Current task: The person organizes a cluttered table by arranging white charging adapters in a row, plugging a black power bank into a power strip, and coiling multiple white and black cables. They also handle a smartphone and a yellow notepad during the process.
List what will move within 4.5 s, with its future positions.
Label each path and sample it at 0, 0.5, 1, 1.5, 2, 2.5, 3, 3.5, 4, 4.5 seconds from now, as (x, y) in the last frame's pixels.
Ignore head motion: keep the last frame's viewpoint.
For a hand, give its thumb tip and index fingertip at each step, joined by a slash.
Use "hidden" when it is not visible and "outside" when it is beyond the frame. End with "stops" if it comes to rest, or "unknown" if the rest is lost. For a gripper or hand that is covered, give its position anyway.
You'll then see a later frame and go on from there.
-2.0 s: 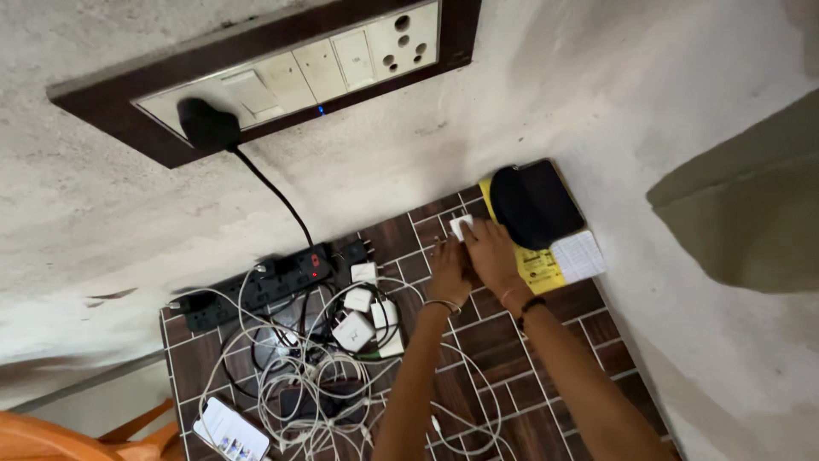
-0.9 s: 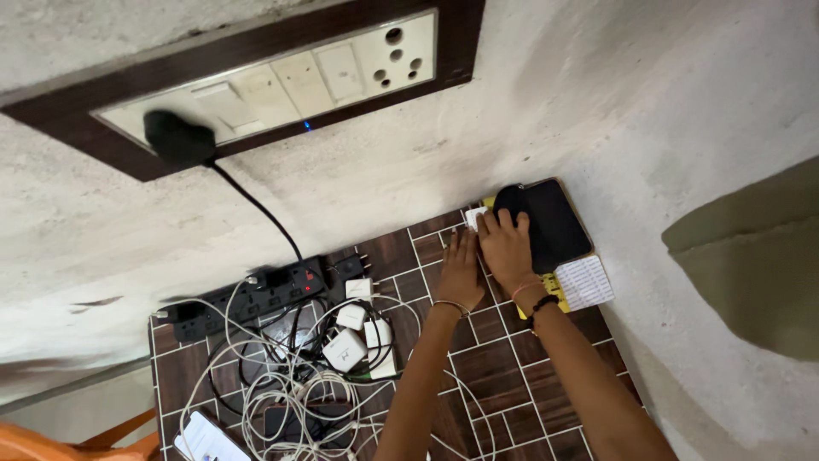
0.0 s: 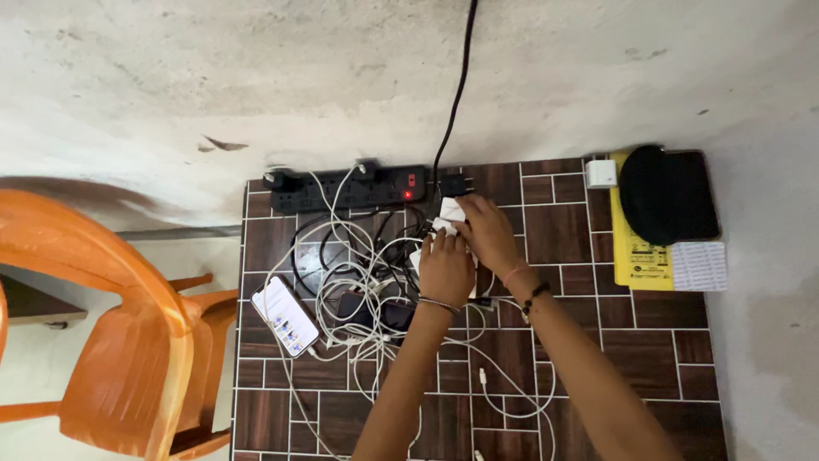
small white charger: (452, 209) (453, 213) (504, 230) (529, 236) (593, 209) stops
small white charger: (464, 285) (464, 285) (464, 285) (464, 285) (464, 285) (464, 285) (464, 285) (460, 283) (531, 276) (605, 245)
left hand: (469, 255)/(460, 233) (463, 250)/(462, 243) (488, 239)/(493, 213) (528, 254)/(528, 225) (579, 248)/(594, 213) (581, 254)/(589, 211) (499, 297)/(503, 260) (463, 315)/(456, 283) (510, 321)/(517, 280) (583, 276)/(592, 240)
right hand: (457, 224)/(458, 199) (464, 229)/(445, 210) (523, 234)/(504, 214) (534, 253)/(535, 222) (605, 231)/(602, 211) (602, 231)/(602, 207) (500, 292)/(499, 266) (466, 307)/(468, 278) (522, 292)/(545, 270) (594, 257)/(619, 241)

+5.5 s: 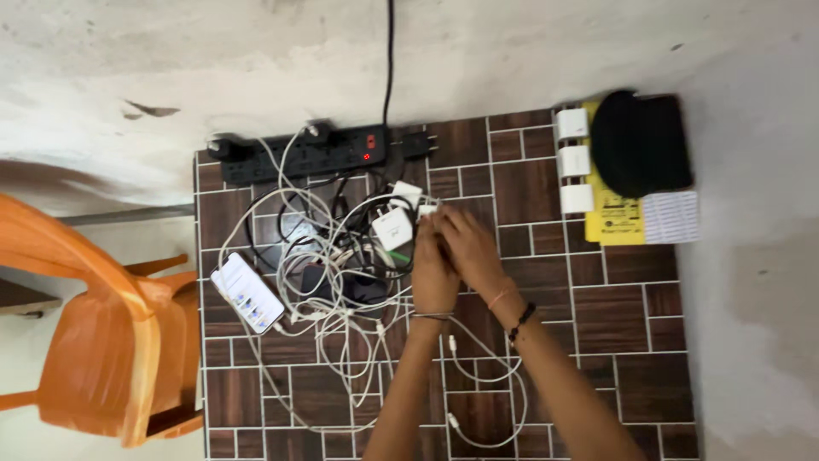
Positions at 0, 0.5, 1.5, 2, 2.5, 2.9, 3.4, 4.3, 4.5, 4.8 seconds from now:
small white charger: (429, 211) (452, 225) (474, 222) hidden hidden hidden (485, 223) (544, 169) (542, 167) (541, 162)
large white charger: (393, 228) (393, 228) (383, 234) (526, 161) (540, 129) (542, 122) (546, 128) stops
left hand: (446, 248)/(428, 216) (454, 266)/(442, 218) (390, 253)/(365, 223) (515, 208)/(504, 167) (530, 188)/(522, 137) (539, 178)/(526, 132) (475, 240)/(467, 207) (537, 206)/(537, 168) (536, 209)/(534, 167) (526, 215)/(522, 169)
right hand: (445, 237)/(435, 216) (461, 239)/(451, 212) (398, 248)/(377, 217) (545, 175)/(527, 140) (560, 141)/(548, 109) (559, 130)/(548, 105) (496, 239)/(488, 199) (552, 184)/(549, 152) (558, 180)/(548, 152) (536, 190)/(533, 161)

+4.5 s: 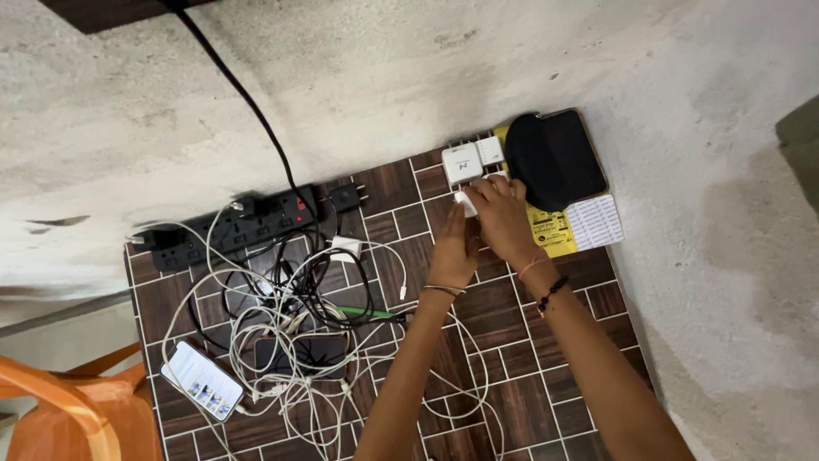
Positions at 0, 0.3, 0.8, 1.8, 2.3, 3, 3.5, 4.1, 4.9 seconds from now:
small white charger: (346, 248) (346, 248) (345, 250) (475, 239) (481, 240) (485, 234) stops
black charger: (344, 197) (344, 197) (344, 197) (344, 197) (344, 197) (344, 197) (359, 205) (419, 207) (432, 171)
left hand: (469, 242)/(459, 204) (461, 250)/(447, 209) (372, 283)/(353, 260) (468, 281)/(467, 243) (473, 278)/(470, 240) (412, 247)/(391, 219) (370, 229)/(341, 199) (420, 235)/(407, 200) (439, 212)/(426, 179)
right hand: (481, 213)/(465, 190) (461, 228)/(451, 203) (364, 268)/(357, 247) (472, 258)/(484, 237) (477, 261)/(490, 239) (415, 244)/(406, 220) (366, 210)/(355, 196) (435, 222)/(406, 192) (435, 194)/(427, 172)

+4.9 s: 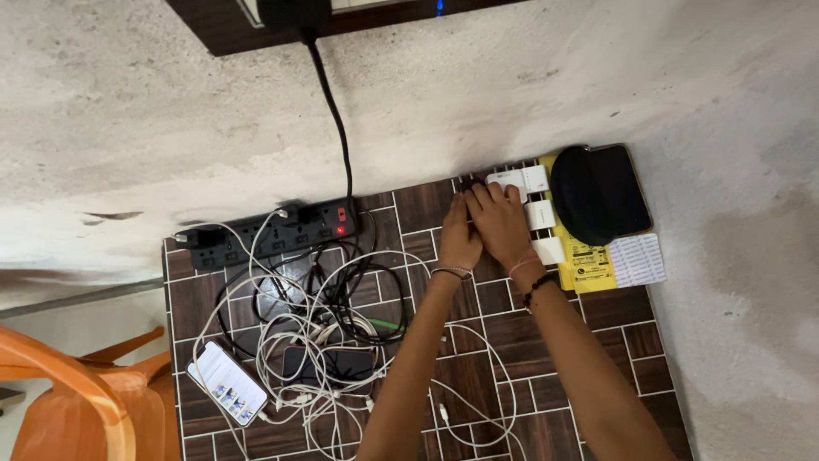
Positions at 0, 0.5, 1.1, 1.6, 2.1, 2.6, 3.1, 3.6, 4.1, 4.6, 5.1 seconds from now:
black charger: (287, 215) (287, 215) (287, 215) (291, 206) (284, 212) (309, 255) (303, 301) (318, 292) (282, 278) (292, 297) (411, 316)
white charging cable: (253, 245) (253, 245) (253, 245) (253, 245) (253, 245) (301, 294) (304, 333) (317, 327) (342, 330) (356, 274) (317, 227)
left hand: (473, 228)/(463, 195) (430, 273)/(418, 240) (278, 259)/(263, 229) (296, 250)/(310, 231) (301, 254)/(318, 233) (304, 253)/(314, 246) (311, 304)/(308, 293) (309, 297)/(308, 289) (274, 284)/(267, 275) (270, 311)/(271, 297) (408, 319)/(408, 303)
right hand: (475, 212)/(470, 190) (430, 268)/(419, 240) (294, 232)/(287, 201) (289, 221)/(278, 198) (283, 221)/(272, 198) (307, 276)/(288, 254) (300, 336)/(314, 336) (302, 337)/(315, 338) (330, 377)/(333, 370) (354, 321)/(372, 275) (394, 356)/(408, 310)

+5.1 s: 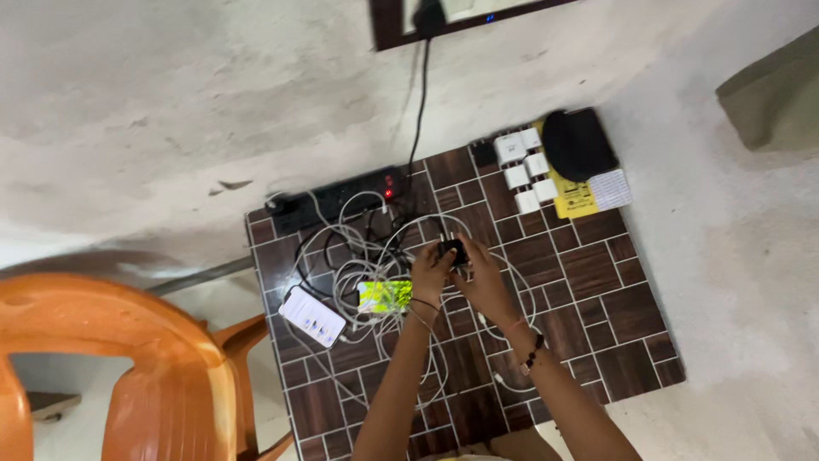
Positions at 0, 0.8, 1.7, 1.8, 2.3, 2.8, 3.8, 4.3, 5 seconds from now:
black charger: (452, 252) (497, 187) (494, 180) stops
black charger: (278, 205) (278, 205) (278, 205) (278, 205) (278, 205) (278, 205) (276, 224) (277, 221) (266, 221)
left hand: (451, 252)/(447, 243) (497, 202)/(485, 187) (492, 201)/(484, 181) (488, 205)/(480, 183) (388, 246)/(379, 220) (293, 253)/(270, 231) (296, 246)/(275, 232) (306, 243)/(282, 217) (300, 237)/(278, 217)
right hand: (451, 273)/(458, 233) (507, 194)/(508, 167) (499, 191)/(502, 165) (495, 198)/(495, 175) (391, 242)/(382, 218) (279, 241)/(253, 223) (281, 221)/(281, 218) (289, 232)/(281, 219) (273, 228)/(272, 222)

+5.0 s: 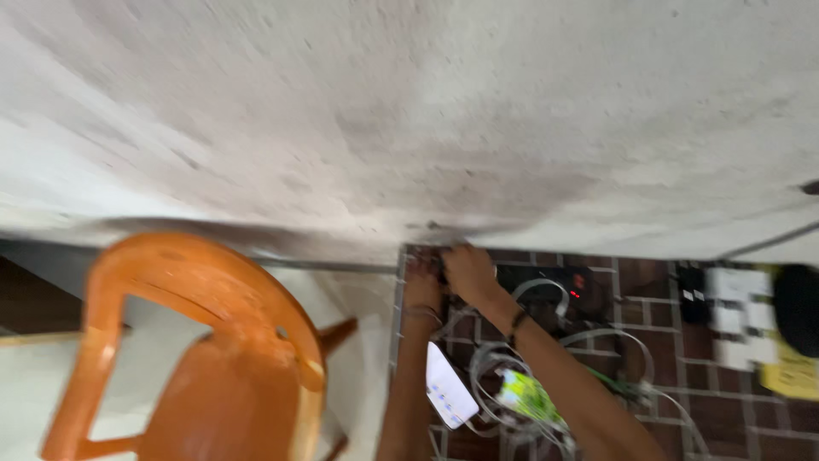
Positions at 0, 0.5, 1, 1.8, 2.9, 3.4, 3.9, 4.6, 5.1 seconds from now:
black charger: (445, 257) (483, 282) (560, 314) (565, 311) (665, 383) (722, 381) (721, 365) (720, 357) (737, 366)
white charging cable: (534, 273) (565, 291) (577, 337) (587, 325) (585, 273) stops
left hand: (448, 278)/(438, 250) (455, 272)/(469, 268) (558, 307)/(549, 299) (575, 308)/(552, 302) (642, 365)/(636, 370) (700, 381)/(677, 365) (683, 366)/(671, 356) (683, 363)/(677, 345) (688, 387)/(685, 359)
right hand: (452, 269)/(452, 262) (496, 297)/(494, 275) (577, 345)/(584, 338) (600, 346)/(600, 354) (665, 409)/(700, 378) (729, 401)/(744, 381) (737, 388)/(739, 367) (727, 376)/(725, 357) (725, 400)/(729, 376)

